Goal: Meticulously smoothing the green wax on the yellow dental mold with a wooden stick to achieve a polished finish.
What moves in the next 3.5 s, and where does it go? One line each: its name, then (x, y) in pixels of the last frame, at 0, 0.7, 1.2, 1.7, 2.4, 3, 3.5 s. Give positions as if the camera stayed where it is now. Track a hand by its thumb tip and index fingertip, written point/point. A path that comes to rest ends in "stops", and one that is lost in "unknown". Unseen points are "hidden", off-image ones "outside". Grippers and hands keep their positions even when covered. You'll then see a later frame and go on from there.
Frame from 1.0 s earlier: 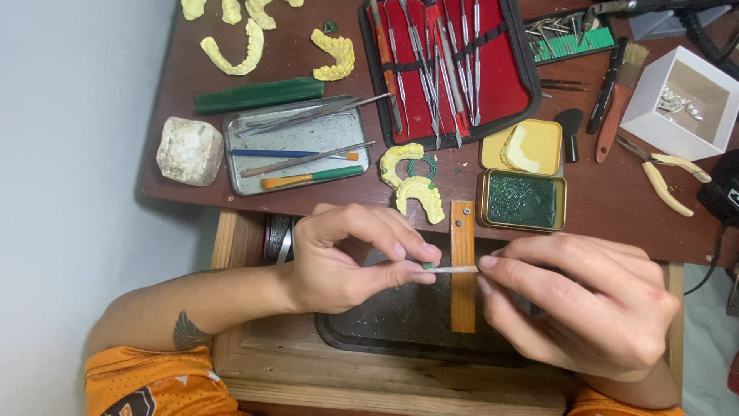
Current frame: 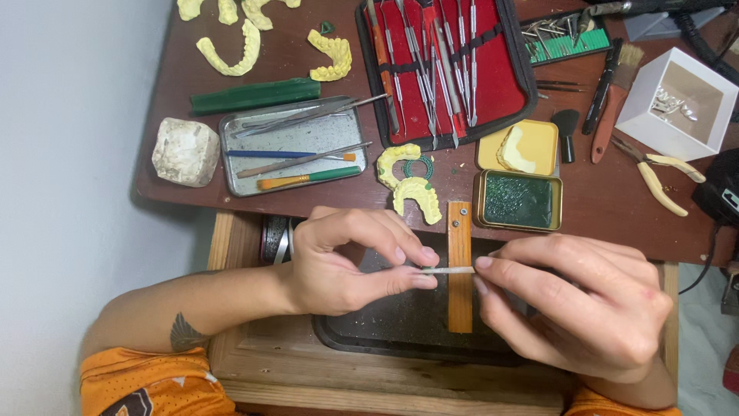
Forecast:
left hand: (432, 286)/(401, 261) (430, 293)/(394, 253) (430, 291)/(401, 250) (433, 291)/(406, 245) (431, 295)/(402, 248) (428, 290)/(403, 247) (434, 290)/(409, 251)
right hand: (480, 267)/(485, 267) (480, 265)/(487, 263) (472, 267)/(480, 265) (480, 271)/(487, 267) (499, 260)/(503, 270) (490, 266)/(494, 270) (479, 270)/(481, 268)

